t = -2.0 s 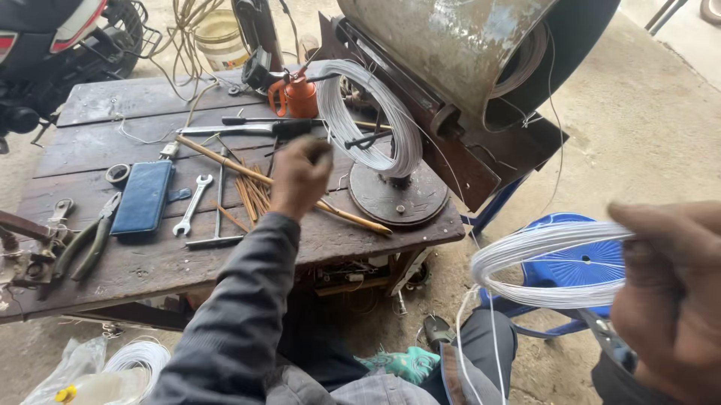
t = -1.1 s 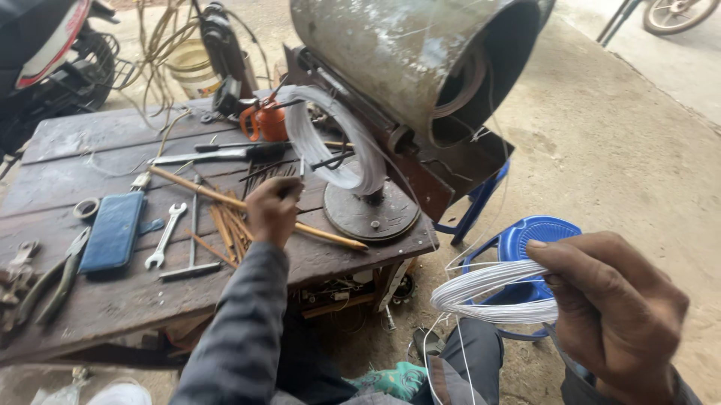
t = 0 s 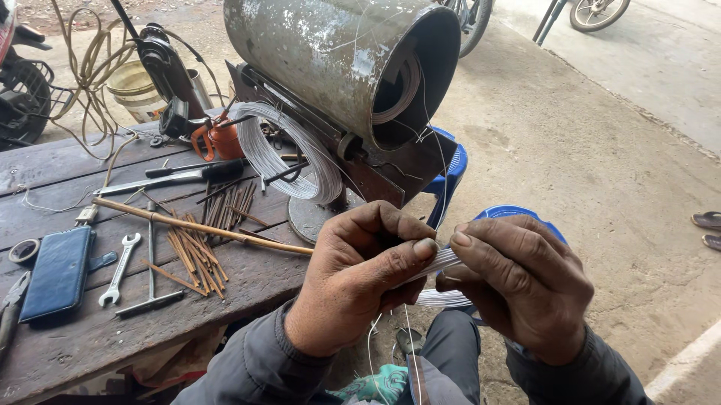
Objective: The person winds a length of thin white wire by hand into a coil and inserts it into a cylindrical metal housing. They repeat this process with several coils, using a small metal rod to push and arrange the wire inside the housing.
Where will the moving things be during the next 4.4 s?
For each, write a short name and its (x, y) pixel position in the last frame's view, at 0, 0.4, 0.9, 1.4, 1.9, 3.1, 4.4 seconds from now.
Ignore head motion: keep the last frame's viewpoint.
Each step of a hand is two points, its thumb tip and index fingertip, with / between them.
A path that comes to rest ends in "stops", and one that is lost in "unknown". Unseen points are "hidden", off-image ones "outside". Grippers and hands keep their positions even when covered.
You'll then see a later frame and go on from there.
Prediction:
white wire coil: (445, 276) (450, 277) (418, 270) (450, 244) (546, 190) (509, 233) (476, 191)
short white wire tie: (440, 244) (455, 258) (443, 251) (466, 217) (668, 131) (495, 182) (403, 164)
left hand: (421, 246)/(420, 241) (439, 271)/(445, 255) (447, 273)/(426, 218) (449, 256)/(430, 163) (466, 339)/(474, 286) (471, 244)/(467, 157) (486, 296)/(496, 189)
right hand: (436, 280)/(455, 237) (455, 263)/(463, 251) (452, 264)/(462, 248) (479, 210)/(478, 204) (694, 141)/(658, 157) (509, 185)/(499, 172) (563, 190)/(531, 181)

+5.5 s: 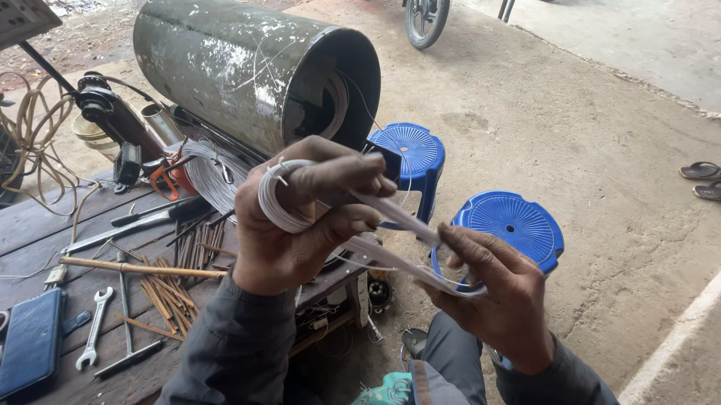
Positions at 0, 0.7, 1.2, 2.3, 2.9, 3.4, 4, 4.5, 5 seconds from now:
white wire coil: (372, 231) (361, 279) (335, 255) (339, 236) (288, 238) (285, 230) (275, 225) (271, 195) (267, 212)
cylindrical metal housing: (259, 79) (258, 77) (247, 77) (228, 92) (206, 85) (186, 85) (193, 86) (214, 81) (207, 83)
dark metal swivel stand: (231, 158) (252, 162) (312, 231) (265, 239) (266, 243) (247, 241) (251, 239) (260, 222) (252, 217)
thick white wire coil: (214, 180) (215, 176) (171, 181) (170, 191) (154, 175) (128, 176) hidden hidden hidden
short white wire tie: (276, 174) (246, 203) (185, 161) (291, 244) (231, 227) hidden hidden hidden hidden
left hand: (371, 221)/(370, 169) (321, 265)/(336, 209) (268, 223)/(299, 137) (253, 315)/(243, 308) (220, 192)/(189, 156) (199, 185)/(183, 187) (201, 190)/(194, 172) (207, 151)/(191, 124) (211, 169)/(202, 176)
right hand: (419, 284)/(442, 225) (380, 173)/(360, 156) (380, 187)/(385, 136) (315, 154)/(311, 137) (268, 162)/(265, 149) (271, 135)/(271, 122) (264, 119)/(234, 68) (248, 99)/(231, 18) (270, 128)/(251, 79)

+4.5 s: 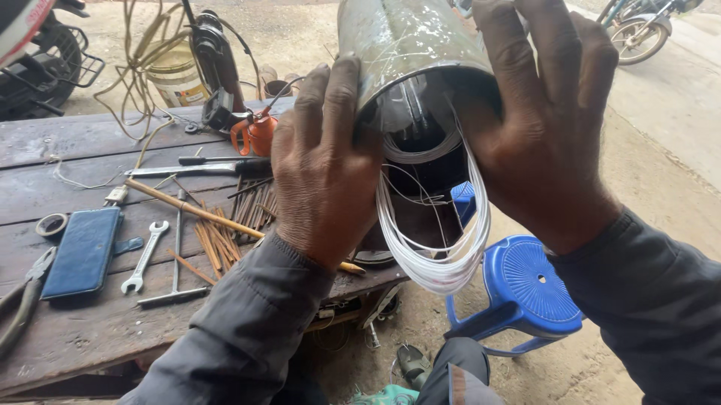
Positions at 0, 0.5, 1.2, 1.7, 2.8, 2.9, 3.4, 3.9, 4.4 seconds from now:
white wire coil: (431, 197) (428, 213) (441, 182) (438, 196) (443, 166) (445, 165) (444, 167) (440, 162) (440, 159)
dark metal swivel stand: (411, 219) (412, 213) (412, 218) (420, 207) (416, 241) (415, 242) (413, 243) (416, 252) (391, 245)
thick white wire coil: hidden hidden hidden hidden hidden (343, 129) (337, 134) (330, 139) (326, 158)
left hand: (374, 135)/(374, 105) (377, 154)/(365, 157) (381, 138)/(379, 115) (380, 145)/(366, 148) (408, 195)/(407, 137) (407, 191)/(394, 133) (392, 163)/(392, 184) (407, 229)/(376, 211) (290, 189)/(273, 170)
right hand: (455, 101)/(491, 24) (468, 135)/(491, 88) (469, 130)/(511, 37) (493, 151)/(493, 89) (450, 136)/(467, 100) (454, 137)/(463, 98) (451, 133)/(457, 84) (453, 136)/(461, 97) (447, 134)/(460, 98)

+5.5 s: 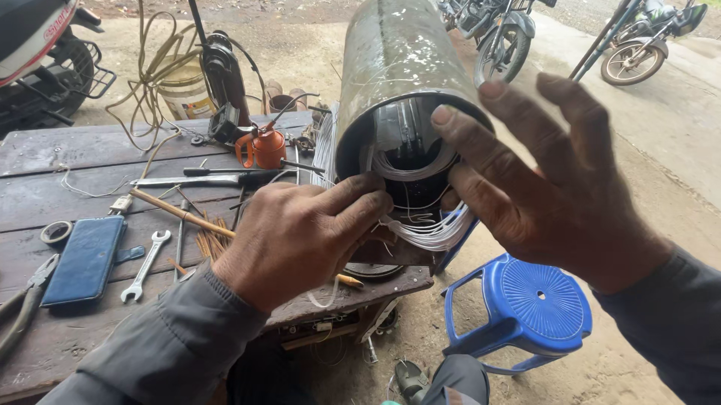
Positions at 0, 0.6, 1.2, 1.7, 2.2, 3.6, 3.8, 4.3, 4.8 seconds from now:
white wire coil: (426, 214) (427, 176) (425, 154) (414, 149) (312, 108) (384, 174) (379, 170) (375, 157) (377, 154)
cylindrical metal housing: (408, 96) (408, 96) (408, 96) (408, 96) (419, 79) (395, 81) (395, 89) (385, 86) (387, 93)
dark metal swivel stand: (394, 247) (394, 247) (394, 247) (394, 247) (372, 204) (424, 241) (426, 231) (403, 227) (393, 222)
thick white wire coil: (326, 146) (326, 146) (326, 146) (326, 146) (387, 219) hidden hidden (452, 234) hidden
left hand: (382, 229)/(384, 200) (412, 217)/(410, 193) (397, 198)/(397, 161) (323, 272)/(313, 230) (267, 218)/(237, 178) (380, 174)/(353, 150) (357, 176)/(328, 154) (360, 162)/(341, 146) (361, 157)/(349, 154)
right hand: (464, 173)/(449, 121) (459, 185)/(454, 159) (465, 174)/(479, 150) (425, 237)/(467, 197) (621, 197)/(638, 188) (408, 183)/(419, 161) (409, 184)/(416, 153) (403, 166)/(407, 150) (403, 171)/(411, 161)

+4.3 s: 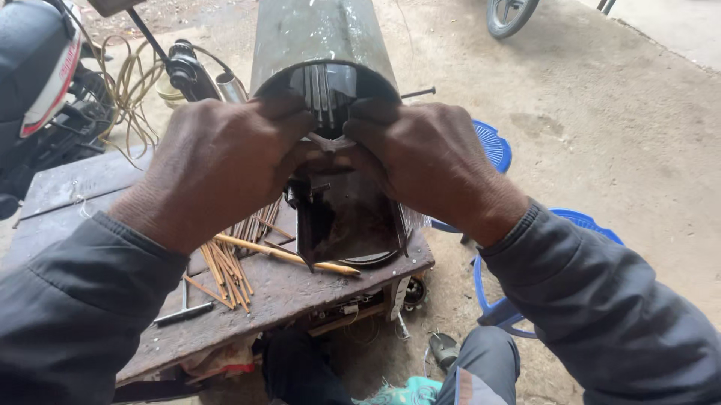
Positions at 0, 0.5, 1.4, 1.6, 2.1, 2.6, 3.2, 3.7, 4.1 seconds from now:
white wire coil: (327, 143) (328, 139) (334, 140) (330, 133) (336, 133) (324, 134) (323, 133) (316, 129) (302, 124)
dark metal swivel stand: (347, 219) (337, 215) (329, 226) (326, 232) (331, 219) (324, 214) (333, 220) (333, 213) (314, 200)
thick white wire coil: (412, 216) hidden hidden hidden hidden hidden hidden (402, 187) (380, 174)
left hand: (307, 152)/(287, 138) (303, 148)/(289, 148) (309, 141)/(324, 124) (305, 149)/(313, 138) (306, 149)/(309, 129) (311, 139)/(229, 46) (317, 156)/(228, 55) (214, 154)/(224, 109) (257, 220)/(228, 151)
right hand: (346, 151)/(351, 131) (355, 154)/(362, 141) (342, 157)/(345, 132) (312, 185)/(334, 144) (327, 309)/(323, 298) (349, 145)/(381, 94) (347, 143)/(365, 89) (477, 188)/(519, 152) (505, 185)/(521, 181)

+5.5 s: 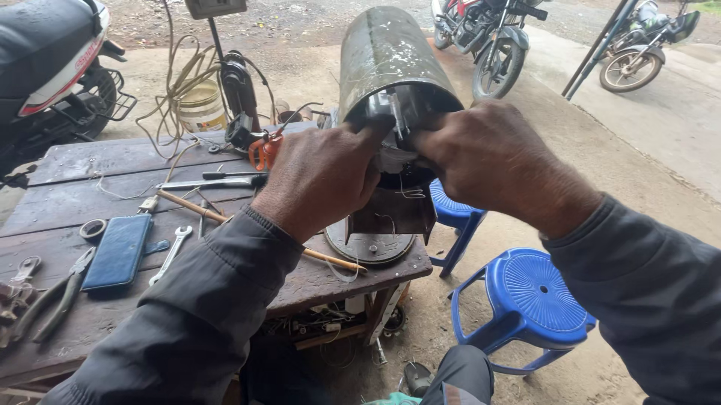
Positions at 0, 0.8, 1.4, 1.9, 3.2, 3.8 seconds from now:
white wire coil: (394, 155) (382, 156) (382, 160) (383, 165) (378, 164) (378, 162)
left hand: (374, 158)/(384, 126) (369, 168)/(371, 155) (371, 152)/(354, 153) (378, 164)/(376, 157) (375, 175)/(376, 162) (372, 184)/(368, 164)
right hand: (441, 144)/(438, 155) (371, 186)/(384, 140) (389, 177)/(389, 156) (386, 182)/(391, 158) (395, 175)/(389, 156) (397, 176)/(390, 156)

